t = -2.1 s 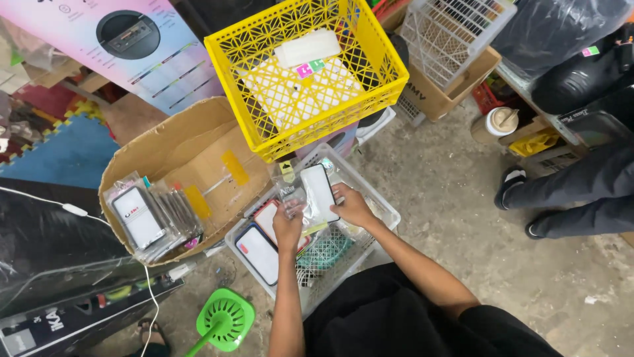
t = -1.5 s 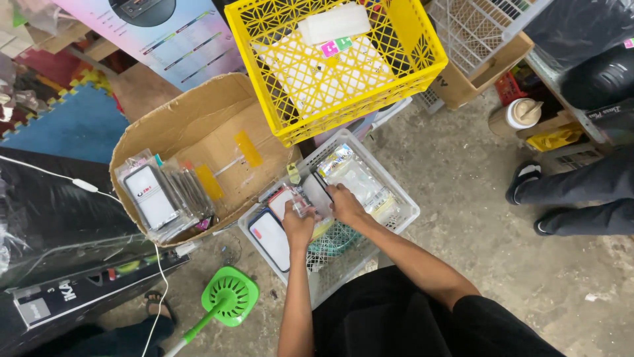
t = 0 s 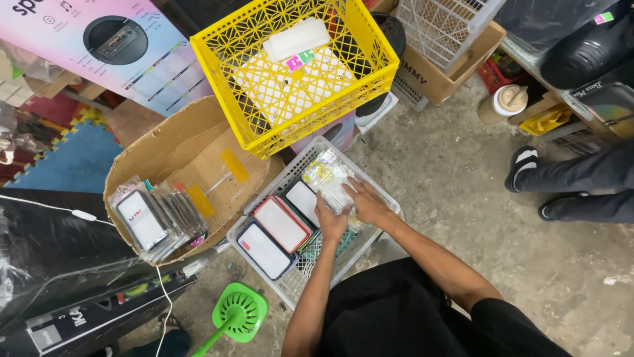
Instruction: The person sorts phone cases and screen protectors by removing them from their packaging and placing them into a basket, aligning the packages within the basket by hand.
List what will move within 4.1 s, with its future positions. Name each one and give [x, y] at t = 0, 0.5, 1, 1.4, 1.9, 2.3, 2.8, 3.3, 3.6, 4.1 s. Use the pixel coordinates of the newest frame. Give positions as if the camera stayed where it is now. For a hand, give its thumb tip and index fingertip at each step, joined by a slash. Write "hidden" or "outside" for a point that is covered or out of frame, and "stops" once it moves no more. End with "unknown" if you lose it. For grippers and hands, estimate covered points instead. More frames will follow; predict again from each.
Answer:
yellow plastic crate: [294, 69] [294, 69] [294, 69] [294, 69] [294, 65] [293, 65] [299, 67] [310, 69] stops
clear plastic wrapper: [331, 182] [331, 183] [335, 191] [335, 193] [340, 195] stops
black-rimmed phone case: [141, 219] [141, 219] [141, 219] [141, 219] [141, 219] [141, 219] [141, 219] [141, 219] [141, 219] [139, 233]
clear wrapper with Ultra logo: [139, 215] [139, 215] [139, 215] [139, 215] [139, 215] [139, 215] [139, 215] [139, 215] [139, 215] [138, 229]
left hand: [348, 206]/[317, 190] [343, 208]/[314, 191] [344, 213]/[322, 189] [301, 192]/[284, 184] [258, 154]/[233, 146] [265, 160]/[246, 153] [268, 163]/[250, 154] [199, 215]/[183, 211] [158, 262]/[133, 265] [127, 260]/[116, 261]
right hand: [358, 209]/[342, 184] [358, 211]/[345, 184] [367, 219]/[352, 199] [360, 208]/[350, 185] [369, 100]/[398, 69] [351, 88]/[386, 61] [348, 110]/[377, 66] [257, 165]/[246, 143] [184, 230]/[170, 214] [139, 239]/[150, 230]

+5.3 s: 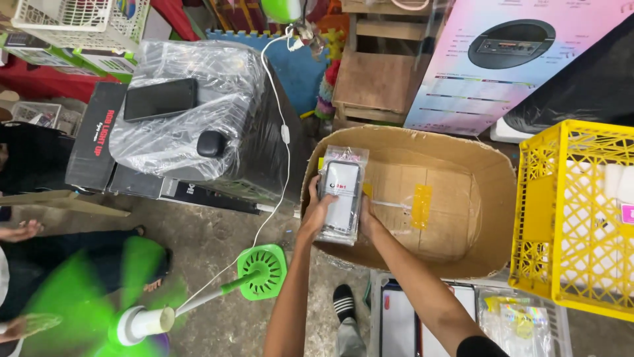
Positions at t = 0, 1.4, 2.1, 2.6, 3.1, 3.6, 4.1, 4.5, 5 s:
stack of packaged phone cases: [340, 198] [361, 193] [423, 203] [427, 203] [433, 202] [430, 209] [429, 210] [430, 210] [451, 206]
black-rimmed phone case: [340, 195] [361, 190] [423, 197] [429, 198] [436, 202] [433, 206] [429, 207] [425, 211] [420, 209]
clear wrapper with Ultra logo: [341, 191] [362, 186] [423, 192] [428, 192] [437, 195] [432, 199] [429, 201] [425, 204] [419, 202]
left hand: [334, 194]/[319, 173] [358, 194]/[351, 185] [426, 208]/[421, 202] [431, 207]/[402, 184] [439, 210]/[414, 180] [433, 212]/[416, 185] [429, 211]/[413, 187] [424, 217]/[410, 197] [419, 212]/[404, 195]
right hand: [363, 189]/[345, 193] [383, 184]/[359, 192] [454, 192]/[423, 198] [462, 174]/[473, 167] [439, 229]/[457, 199] [440, 242]/[452, 206] [443, 238]/[466, 205] [436, 238]/[454, 212] [439, 230]/[454, 211]

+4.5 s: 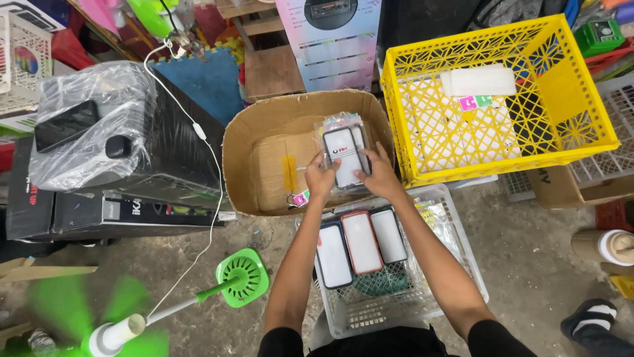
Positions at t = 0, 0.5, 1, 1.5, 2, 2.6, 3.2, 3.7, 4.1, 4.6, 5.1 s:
stack of packaged phone cases: [346, 155] [358, 145] [348, 158] [354, 157] [357, 161] [362, 166] [359, 154] [360, 162] stops
black-rimmed phone case: [344, 158] [343, 160] [349, 167] [354, 160] [358, 165] [361, 169] [359, 161] [368, 164] [396, 178] [419, 195] [417, 209]
clear wrapper with Ultra logo: [343, 153] [342, 156] [349, 163] [353, 153] [357, 155] [361, 159] [360, 153] [371, 158] [402, 181] [426, 204] [422, 220]
left hand: [340, 160]/[326, 149] [339, 160]/[325, 151] [345, 165]/[331, 155] [350, 161]/[318, 139] [329, 146]/[347, 149] [342, 155]/[358, 160] [349, 155]/[339, 153] [358, 167]/[351, 152] [391, 183]/[382, 167] [424, 203]/[407, 181] [425, 217]/[404, 193]
right hand: [355, 173]/[362, 149] [357, 168]/[363, 148] [365, 157]/[371, 146] [370, 136]/[368, 135] [359, 134]/[375, 129] [363, 139]/[391, 133] [358, 156]/[383, 128] [369, 160]/[391, 128] [417, 215]/[442, 185] [459, 224]/[463, 216] [461, 229]/[460, 225]

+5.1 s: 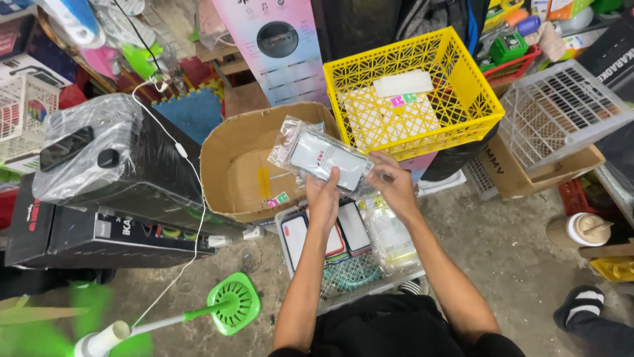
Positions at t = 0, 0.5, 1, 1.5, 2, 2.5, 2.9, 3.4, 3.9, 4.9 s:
black-rimmed phone case: [328, 161] [359, 185] [363, 211] [349, 229] [348, 227] [348, 234] stops
clear wrapper with Ultra logo: [320, 157] [316, 162] [282, 176] [324, 225] [324, 228] [379, 223] [384, 223] [385, 227] stops
black-rimmed phone case: hidden hidden [308, 155] [308, 155] [308, 155] [308, 155] [308, 155] [308, 155] [308, 155] [310, 170]
clear wrapper with printed label: hidden hidden [308, 152] [308, 152] [308, 152] [308, 152] [308, 152] [308, 152] [308, 152] [309, 166]
left hand: [336, 168]/[322, 154] [323, 170]/[315, 159] [292, 184]/[289, 179] [323, 230]/[319, 227] [325, 232]/[321, 231] [373, 234]/[364, 222] [385, 243]/[366, 216] [372, 236]/[368, 225] [295, 185]/[290, 177] [301, 183]/[293, 183]
right hand: [368, 177]/[368, 175] [378, 182]/[382, 159] [374, 217]/[381, 210] [355, 233]/[359, 218] [353, 229]/[352, 220] [389, 221]/[391, 196] [401, 251]/[390, 216] [403, 247]/[396, 215] [334, 187]/[332, 173] [325, 188]/[330, 173]

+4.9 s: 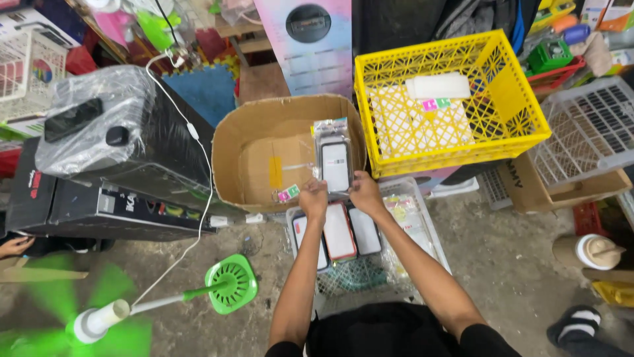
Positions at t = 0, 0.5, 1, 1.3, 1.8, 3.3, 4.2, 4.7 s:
black-rimmed phone case: [335, 167] [341, 207] [342, 214] [340, 214] [343, 205] [364, 219] [370, 244] [370, 244]
clear wrapper with printed label: [334, 162] [336, 203] [337, 212] [334, 212] [337, 203] [344, 212] [411, 238] [411, 257]
left hand: [325, 180]/[315, 179] [343, 222]/[336, 212] [349, 228]/[335, 213] [345, 226]/[341, 217] [345, 212]/[344, 205] [348, 224]/[346, 221] [385, 234]/[376, 220] [325, 189]/[320, 186]
right hand: [350, 188]/[357, 172] [363, 225]/[365, 207] [368, 228]/[378, 220] [374, 225]/[373, 218] [372, 219]/[373, 214] [374, 212]/[378, 196] [413, 238]/[411, 221] [349, 194]/[354, 177]

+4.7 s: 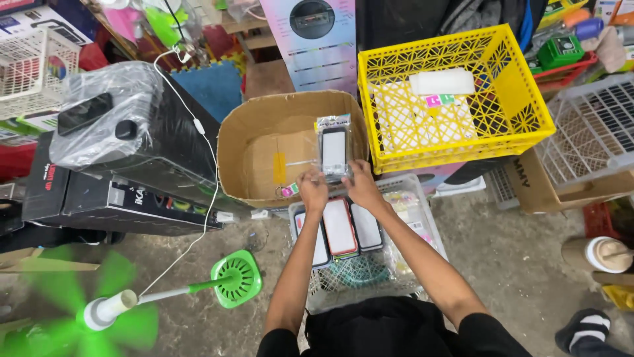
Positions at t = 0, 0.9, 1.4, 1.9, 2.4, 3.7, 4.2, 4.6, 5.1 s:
black-rimmed phone case: [334, 150] [326, 186] [327, 190] [334, 190] [363, 201] [363, 210] stops
clear wrapper with holographic header: [334, 145] [318, 180] [317, 188] [314, 187] [281, 176] [384, 205] [402, 210] stops
left hand: [321, 173]/[316, 171] [323, 195]/[322, 191] [327, 199]/[326, 194] [319, 194]/[318, 188] [287, 185]/[284, 176] [383, 223]/[370, 205] [404, 239]/[384, 213] [395, 231]/[379, 209] [319, 184]/[307, 175]
right hand: [344, 177]/[349, 160] [350, 208]/[348, 202] [360, 202]/[360, 195] [367, 199]/[365, 195] [379, 200]/[379, 195] [396, 213]/[398, 191] [405, 239]/[412, 211] [414, 238]/[411, 210] [359, 192]/[359, 172]

